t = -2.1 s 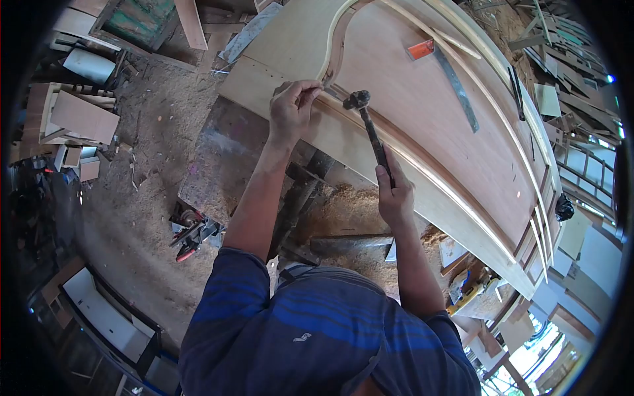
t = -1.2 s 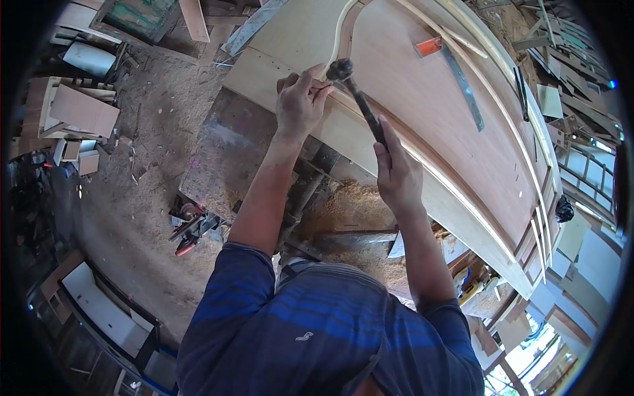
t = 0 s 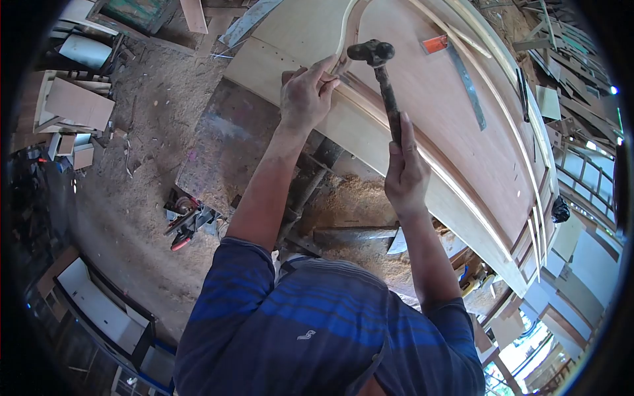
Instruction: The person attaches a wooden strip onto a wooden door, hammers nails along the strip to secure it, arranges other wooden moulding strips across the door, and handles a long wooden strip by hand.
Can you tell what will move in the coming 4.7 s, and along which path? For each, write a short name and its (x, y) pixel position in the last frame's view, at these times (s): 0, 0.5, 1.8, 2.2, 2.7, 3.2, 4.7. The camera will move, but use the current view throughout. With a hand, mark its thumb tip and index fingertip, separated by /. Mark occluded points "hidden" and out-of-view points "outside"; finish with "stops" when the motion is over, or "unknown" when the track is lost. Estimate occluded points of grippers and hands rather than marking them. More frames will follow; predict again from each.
hammer: (385, 89) (388, 95) (374, 95) (384, 89) (384, 101) (373, 85) (396, 84)
left hand: (336, 81)/(335, 57) (332, 81)/(335, 70) (337, 85)/(332, 78) (334, 84)/(331, 77) (327, 84)/(327, 76) stops
right hand: (385, 142)/(399, 111) (398, 142)/(410, 113) (384, 142)/(393, 111) (389, 137)/(398, 105) (398, 148)/(406, 117) (390, 136)/(397, 104) (389, 136)/(399, 104)

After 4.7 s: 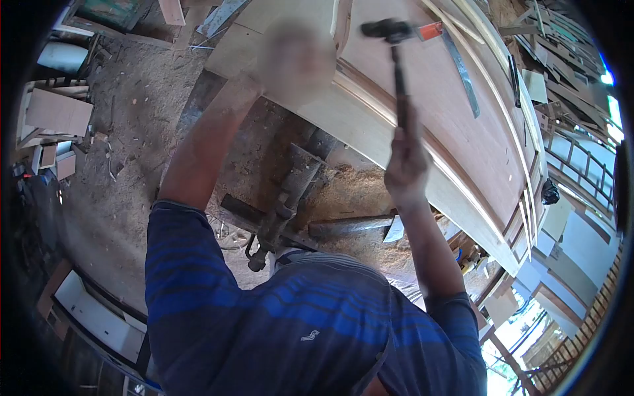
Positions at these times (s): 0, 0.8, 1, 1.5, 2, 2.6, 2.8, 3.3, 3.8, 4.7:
hammer: (399, 72) (361, 87) (382, 81) (364, 83) (359, 94) (378, 105) (426, 181) (439, 254) (447, 260) (449, 259)
left hand: (316, 71)/(318, 61) (319, 66)/(318, 61) (319, 68)/(317, 61) (316, 65)/(315, 60) (318, 62)/(316, 56) (320, 64)/(320, 58) (360, 96)/(362, 87) (376, 112)/(374, 99) (433, 163)/(431, 147) (490, 232)/(493, 220)
right hand: (390, 128)/(403, 95) (382, 133)/(387, 100) (381, 133)/(391, 102) (382, 134)/(390, 97) (373, 139)/(375, 105) (388, 156)/(399, 127) (418, 220)/(436, 202) (421, 277)/(439, 268) (431, 280)/(446, 271) (441, 277)/(449, 266)

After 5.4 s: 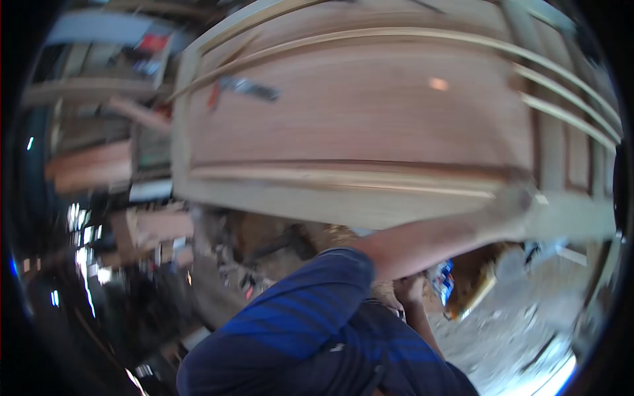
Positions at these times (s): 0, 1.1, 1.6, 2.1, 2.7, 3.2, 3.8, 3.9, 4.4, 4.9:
hammer: hidden (412, 252) (409, 251) (401, 254) (374, 267) (353, 283) (355, 256) (353, 259) (358, 269) (358, 269)
long wooden moulding strip: (575, 121) (575, 121) (575, 121) (575, 121) (575, 121) (575, 121) (575, 121) (575, 121) (575, 121) (609, 136)
medium wooden moulding strip: (565, 93) (565, 93) (565, 93) (565, 93) (565, 93) (565, 93) (565, 93) (565, 93) (565, 93) (593, 113)
left hand: (532, 214)/(531, 205) (208, 183)/(212, 172) (187, 180)/(192, 172) (185, 177)/(187, 175) (190, 171)/(187, 166) (187, 163)/(187, 157) (216, 212)/(210, 216) (236, 220)/(228, 223) (386, 207)/(369, 181) (388, 204)/(369, 171)
right hand: (396, 271)/(397, 269) (400, 266)/(411, 255) (399, 264)/(410, 253) (392, 275)/(402, 260) (358, 300)/(376, 289) (333, 312)/(351, 303) (360, 288)/(363, 275) (362, 289)/(364, 276) (546, 199)/(551, 175) (567, 105)/(560, 83)

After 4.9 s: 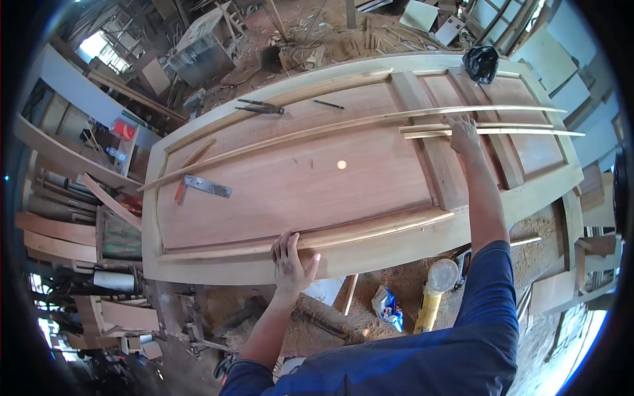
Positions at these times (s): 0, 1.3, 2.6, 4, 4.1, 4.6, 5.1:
yellow angle grinder: (432, 300) (432, 300) (432, 300) (399, 293) (371, 296) (360, 316) (359, 314)
black-handled hand saw: (463, 265) (463, 265) (463, 265) (463, 265) (463, 265) (482, 252) (536, 237)
long wooden moulding strip: (500, 132) (385, 127) stops
medium wooden moulding strip: (478, 126) (350, 147) stops
left hand: (316, 257)/(296, 234) (314, 260)/(301, 243) (276, 337)/(267, 314) (388, 343)/(385, 336) (397, 343)/(395, 337) (399, 346)/(393, 339) (404, 348)/(400, 341)
right hand: (455, 135)/(445, 121) (330, 273)/(338, 248) (312, 347)/(317, 331) (398, 331)/(418, 310) (384, 335)/(395, 314) (463, 283)/(471, 267) (529, 261)/(531, 249)

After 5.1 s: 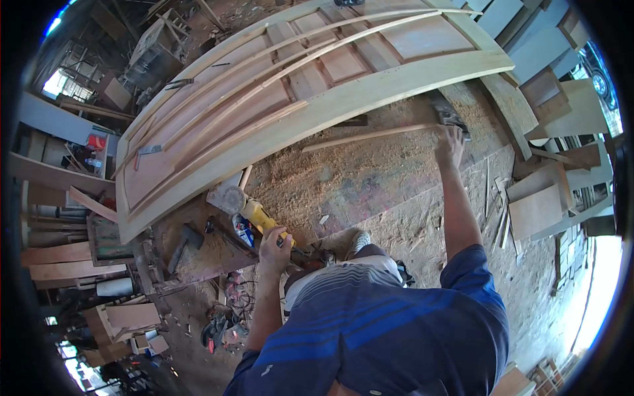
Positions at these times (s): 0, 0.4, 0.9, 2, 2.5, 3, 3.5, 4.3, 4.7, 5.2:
short wooden strip: (371, 136) (377, 153) (263, 107) (283, 61) (281, 60) (278, 58) (277, 58) (282, 61) (282, 58) (286, 50)
left hand: (290, 237)/(284, 230) (288, 233)/(283, 226) (310, 188)/(304, 174) (283, 120)/(259, 110) (282, 118)/(260, 108) unknown
right hand: (440, 140)/(437, 126) (391, 153)/(388, 145) (330, 133)/(328, 124) (295, 80)/(294, 73) (291, 79)/(293, 72) (289, 75)/(290, 68) (289, 76)/(290, 69) (296, 76)/(300, 76) (292, 91)/(301, 74) (300, 86)/(302, 73)

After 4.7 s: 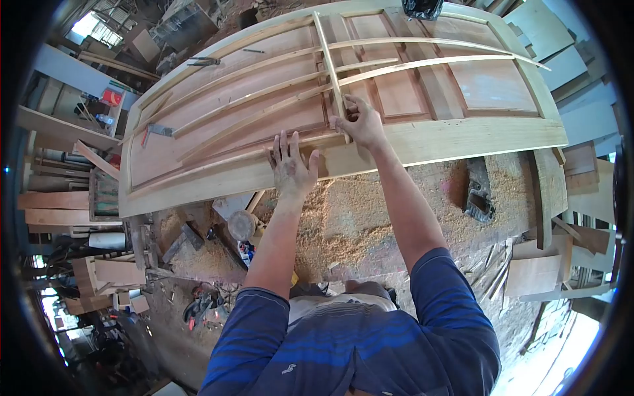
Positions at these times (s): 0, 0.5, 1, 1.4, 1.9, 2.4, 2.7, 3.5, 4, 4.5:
short wooden strip: (331, 72) (338, 65) (418, 69) (417, 60) (401, 128) stops
long wooden moulding strip: (357, 78) (357, 78) (357, 78) (357, 78) (357, 78) (350, 80) (341, 87) (367, 136) (332, 182) (337, 250)
left hand: (316, 153)/(293, 132) (314, 153)/(291, 132) (313, 153)/(291, 132) (314, 153)/(291, 130) (315, 151)/(275, 128) (313, 153)/(278, 129) (311, 153)/(277, 129) (308, 149)/(274, 135) (330, 202)/(333, 195) (337, 281)/(333, 267)
right hand: (333, 120)/(349, 98) (345, 117)/(351, 98) (437, 115)/(441, 102) (448, 124)/(451, 113) (482, 129)/(477, 112) (404, 68)/(403, 63) (402, 76)/(405, 73) (463, 175)/(471, 172) (446, 260)/(450, 253) (434, 302)/(439, 295)

